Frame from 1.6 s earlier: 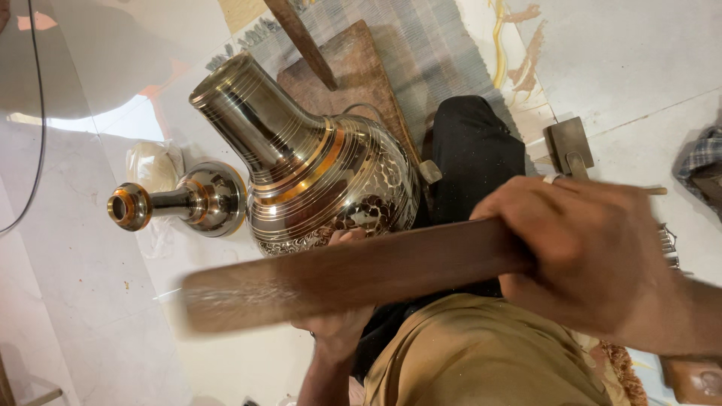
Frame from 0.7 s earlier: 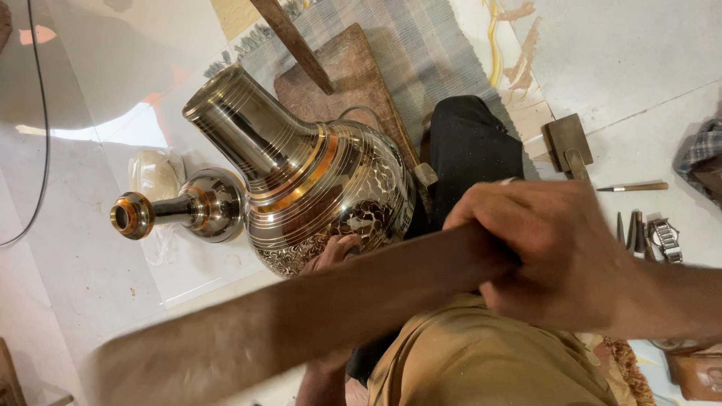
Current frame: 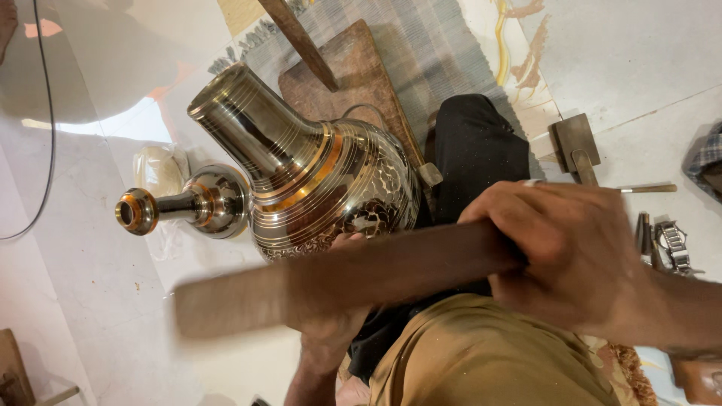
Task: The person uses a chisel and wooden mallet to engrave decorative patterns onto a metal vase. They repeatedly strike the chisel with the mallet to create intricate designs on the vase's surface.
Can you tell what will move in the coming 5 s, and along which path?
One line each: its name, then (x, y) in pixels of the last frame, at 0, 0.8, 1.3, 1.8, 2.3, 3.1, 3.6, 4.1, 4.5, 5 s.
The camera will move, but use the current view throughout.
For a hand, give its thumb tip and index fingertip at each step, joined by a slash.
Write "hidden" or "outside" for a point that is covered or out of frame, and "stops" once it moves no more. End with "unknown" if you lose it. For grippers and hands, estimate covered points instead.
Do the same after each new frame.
wooden mallet stick: (355, 274) (291, 279) (397, 204) (411, 208) (410, 192) (374, 226) (379, 214) (393, 206) (415, 186) (395, 202)
left hand: (378, 282)/(349, 244) (352, 268)/(343, 240) (330, 267)/(338, 230) (332, 273)/(342, 249) (325, 261)/(344, 228) (334, 259)/(332, 244) (337, 275)/(342, 247) (332, 275)/(341, 246) (325, 257)/(332, 222) (329, 269)/(342, 230)
right hand: (497, 268)/(482, 231) (494, 249)/(476, 223) (477, 251)/(474, 227) (490, 255)/(494, 220) (486, 249)/(489, 226) (480, 247)/(476, 214) (484, 248)/(480, 209) (484, 248)/(479, 204) (467, 242)/(476, 223) (495, 226)/(491, 177)

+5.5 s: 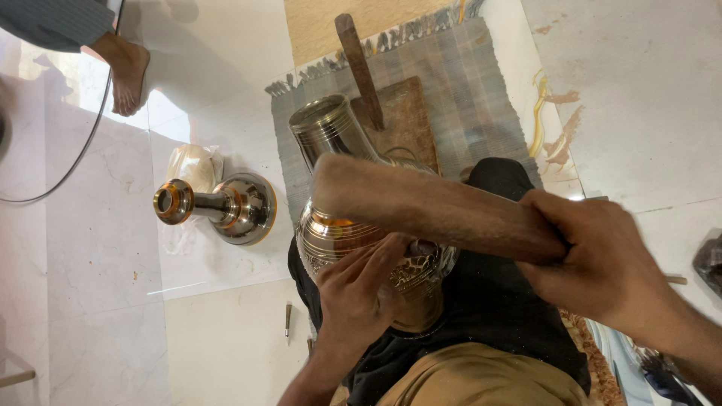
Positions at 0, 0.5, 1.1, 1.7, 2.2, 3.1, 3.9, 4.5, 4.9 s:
wooden mallet stick: (442, 212) (418, 213) (432, 219) (456, 209) (479, 175) (444, 194) (431, 167) (418, 186) (427, 190)
small engraving chisel: (419, 249) (401, 250) (403, 254) (407, 246) (380, 235) (395, 244) (392, 233) (399, 237) (402, 237)
left hand: (379, 268)/(400, 228) (379, 279)/(390, 235) (387, 284)/(394, 241) (384, 288)/(400, 234) (383, 251)/(376, 223) (378, 285)/(383, 229) (370, 273)/(377, 220) (388, 283)/(379, 228) (387, 275)/(385, 225)
right hand: (527, 265)/(533, 241) (527, 249)/(524, 215) (522, 256)/(519, 222) (497, 237)/(496, 199) (490, 245)/(502, 227) (522, 209)/(519, 184) (486, 204)/(492, 176) (493, 208)/(483, 170) (508, 207)/(505, 179)

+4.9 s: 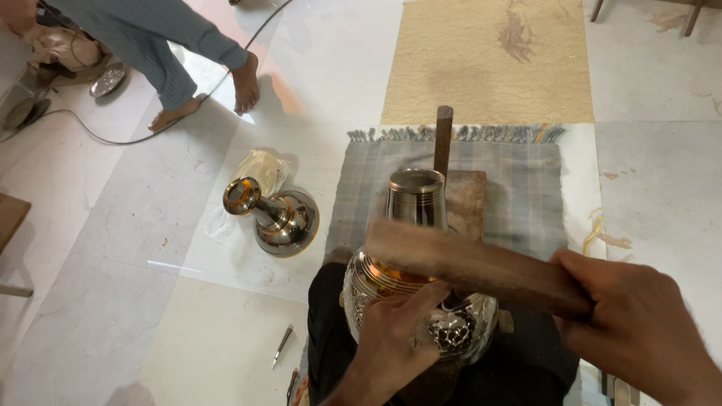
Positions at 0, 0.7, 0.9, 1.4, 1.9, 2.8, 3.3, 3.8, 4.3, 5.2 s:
wooden mallet stick: (482, 267) (529, 225) (523, 229) (484, 248) (481, 234) (419, 200) (425, 244) (427, 203) (553, 230) (586, 303)
small engraving chisel: (455, 299) (459, 292) (460, 292) (440, 287) (447, 282) (429, 277) (434, 284) (440, 278) (349, 269) (378, 176)
large engraved metal vase: (417, 282) (417, 282) (417, 282) (417, 282) (417, 282) (417, 282) (417, 282) (417, 282) (435, 273) (441, 255)
left hand: (425, 327)/(444, 282) (423, 328)/(448, 275) (421, 327)/(448, 276) (418, 309)/(432, 269) (421, 310)/(438, 267) (414, 302)/(416, 261) (417, 302)/(420, 264) (419, 304)/(426, 263) (371, 283)/(362, 270) (384, 195)/(387, 175)
right hand: (554, 315)/(558, 289) (536, 307)/(541, 284) (534, 299)/(541, 280) (534, 302)/(535, 282) (540, 283)/(547, 254) (506, 271)/(512, 254) (525, 280)/(520, 258) (507, 276)/(506, 253) (521, 304)/(533, 286) (510, 350)/(522, 340)

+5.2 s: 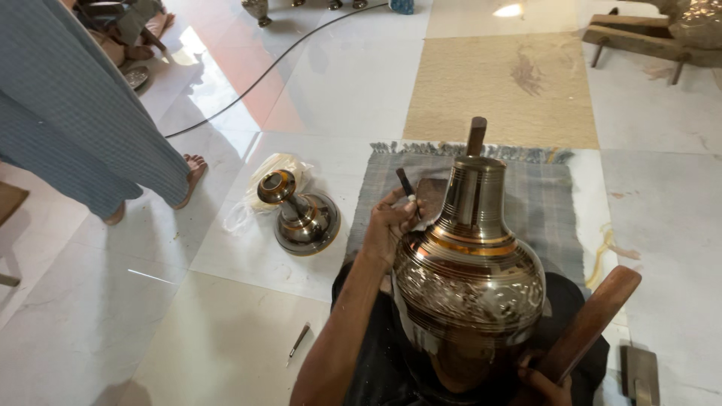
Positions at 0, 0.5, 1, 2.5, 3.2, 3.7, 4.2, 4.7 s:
wooden mallet stick: (587, 327) (617, 345) (629, 355) outside (650, 388) (608, 400) outside outside
small engraving chisel: (407, 188) (415, 190) (494, 293) (506, 313) (510, 319) (502, 327) (511, 322) (509, 322)
left hand: (413, 206)/(414, 189) (423, 216)/(424, 194) (465, 283)/(511, 281) (467, 297)/(512, 301) (476, 305)/(519, 312) (472, 305)/(513, 319) (470, 300)/(519, 308) (466, 299)/(513, 309)
right hand: (515, 374)/(526, 364) (543, 382)/(560, 373) (585, 398)/(604, 387) outside outside/(686, 386) outside outside outside

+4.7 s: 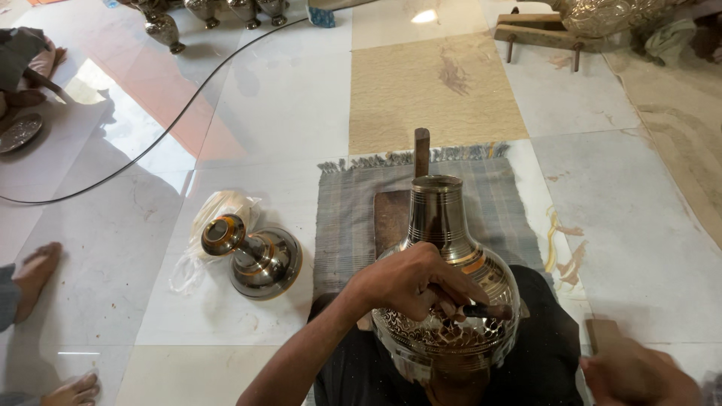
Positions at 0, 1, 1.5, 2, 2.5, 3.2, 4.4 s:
wooden mallet stick: (626, 370) (557, 339) (577, 389) (595, 366) (709, 372) (567, 355) (567, 330)
small engraving chisel: (479, 311) (485, 343) (492, 352) (497, 347) (495, 342) hidden (473, 326)
left hand: (436, 299)/(481, 299) (434, 327)/(480, 323) (455, 336)/(506, 339) (452, 336)/(491, 327) (455, 331)/(489, 326) (457, 339)/(489, 330) (432, 326)/(468, 318)
right hand: (587, 370)/(601, 357) (543, 380)/(557, 361) (592, 389)/(601, 376) (563, 387)/(579, 380) (595, 372)/(622, 384) (618, 338)/(594, 348) (558, 374)/(572, 357)

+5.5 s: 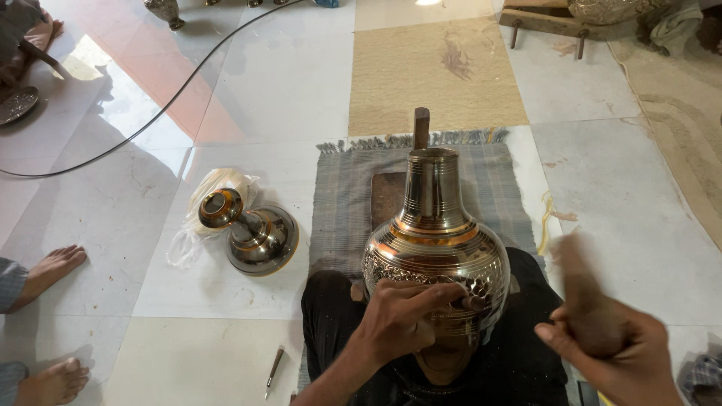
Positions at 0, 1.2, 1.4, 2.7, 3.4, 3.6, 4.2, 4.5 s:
wooden mallet stick: (587, 295) (508, 304) (531, 315) (496, 285) (496, 293) (495, 271) (440, 289) (457, 298)
small engraving chisel: (467, 299) hidden hidden (439, 305) (450, 301) (438, 302) hidden hidden
left hand: (428, 302)/(459, 289) (434, 323)/(461, 293) (431, 319)/(456, 301) (421, 317)/(440, 303) (420, 300)/(439, 287) (410, 309)/(432, 286) (408, 315)/(430, 297) (410, 316)/(432, 300)
right hand: (547, 331)/(560, 319) (557, 336)/(557, 296) (563, 345)/(562, 305) (565, 351)/(558, 308) (524, 349)/(526, 324) (530, 331)/(526, 295) (537, 338)/(520, 301) (549, 343)/(528, 299)

